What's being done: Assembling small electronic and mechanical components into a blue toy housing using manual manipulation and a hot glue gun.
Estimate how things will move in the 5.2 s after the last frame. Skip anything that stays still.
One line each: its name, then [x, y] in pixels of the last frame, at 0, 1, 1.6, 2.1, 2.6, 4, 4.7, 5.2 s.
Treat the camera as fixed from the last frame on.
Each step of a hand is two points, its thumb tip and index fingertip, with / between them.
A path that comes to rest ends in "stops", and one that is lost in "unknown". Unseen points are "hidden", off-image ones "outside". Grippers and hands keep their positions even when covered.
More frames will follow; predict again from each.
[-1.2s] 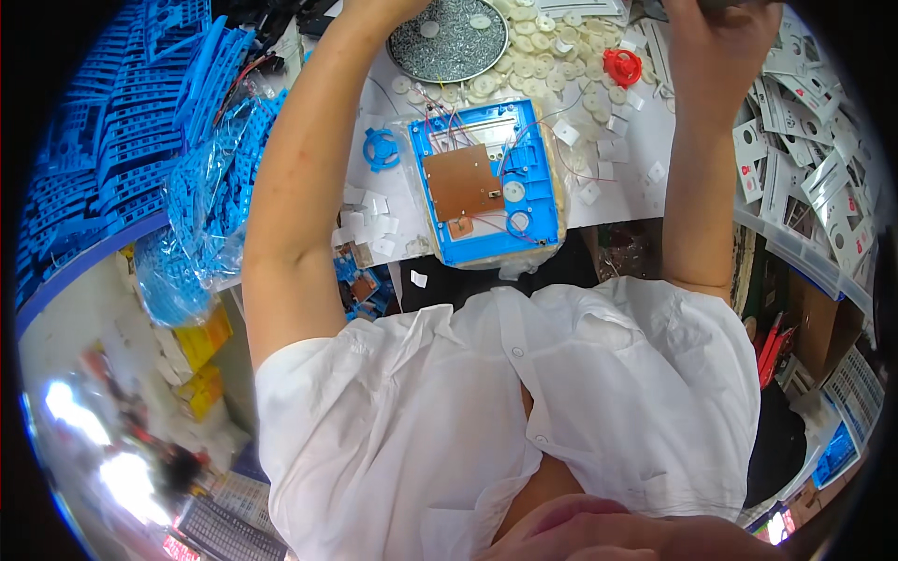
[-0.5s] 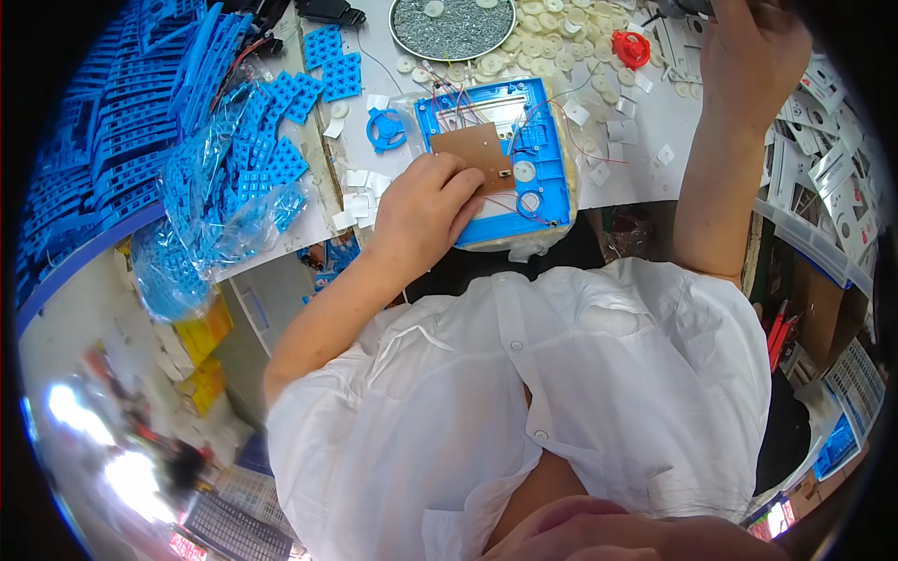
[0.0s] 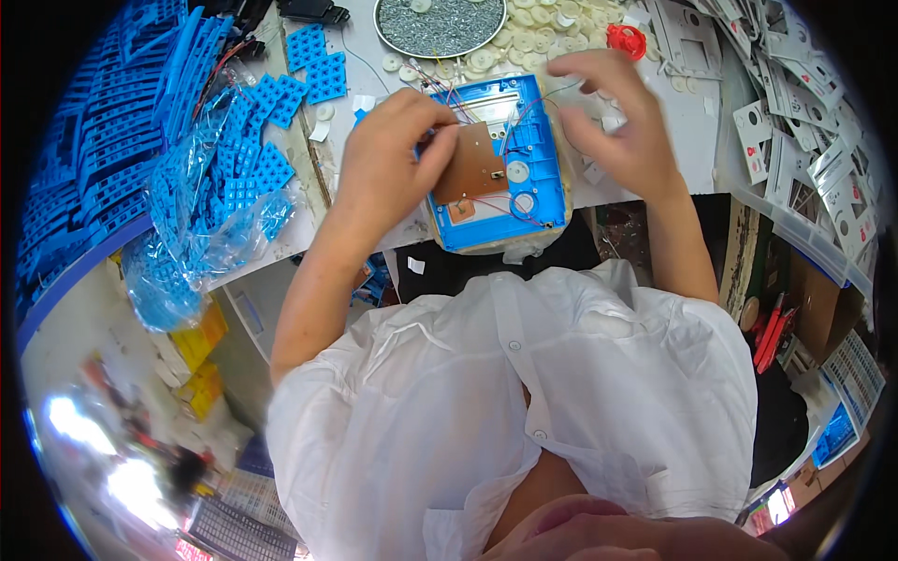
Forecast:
brown circuit board with wires: [469, 163] hidden [449, 154] [443, 151] [450, 148] [462, 167] stops
left hand: [452, 132]/[450, 125] [517, 165]/[514, 159] [507, 201]/[510, 190] [508, 199]/[509, 189] [509, 197]/[510, 187] [474, 193]/[482, 133] [483, 226]/[479, 159] [450, 104]/[440, 101]
right hand: [583, 99]/[574, 59] [552, 131]/[536, 110] [478, 119]/[461, 103] [473, 119]/[462, 110] [490, 104]/[495, 95] [511, 165]/[489, 162] [434, 82]/[409, 65] [523, 136]/[520, 129]

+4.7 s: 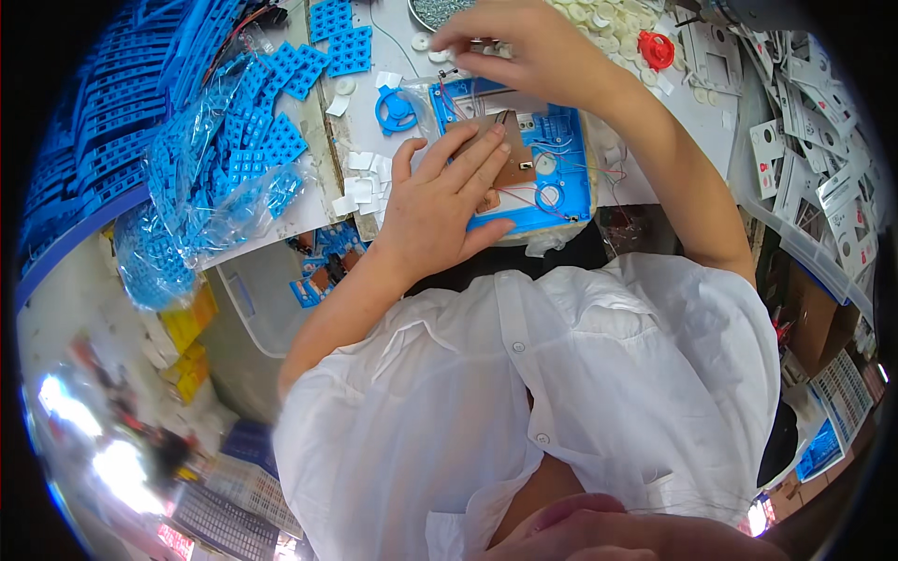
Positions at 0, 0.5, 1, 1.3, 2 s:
left hand: [502, 217]/[505, 149] [482, 90]/[472, 86] [486, 89]/[483, 73] [509, 116]/[516, 109] [515, 123]/[517, 118]
right hand: [469, 65]/[444, 45] [552, 130]/[550, 122] [566, 123]/[559, 113] [554, 134]/[553, 126] [540, 127]/[544, 118]

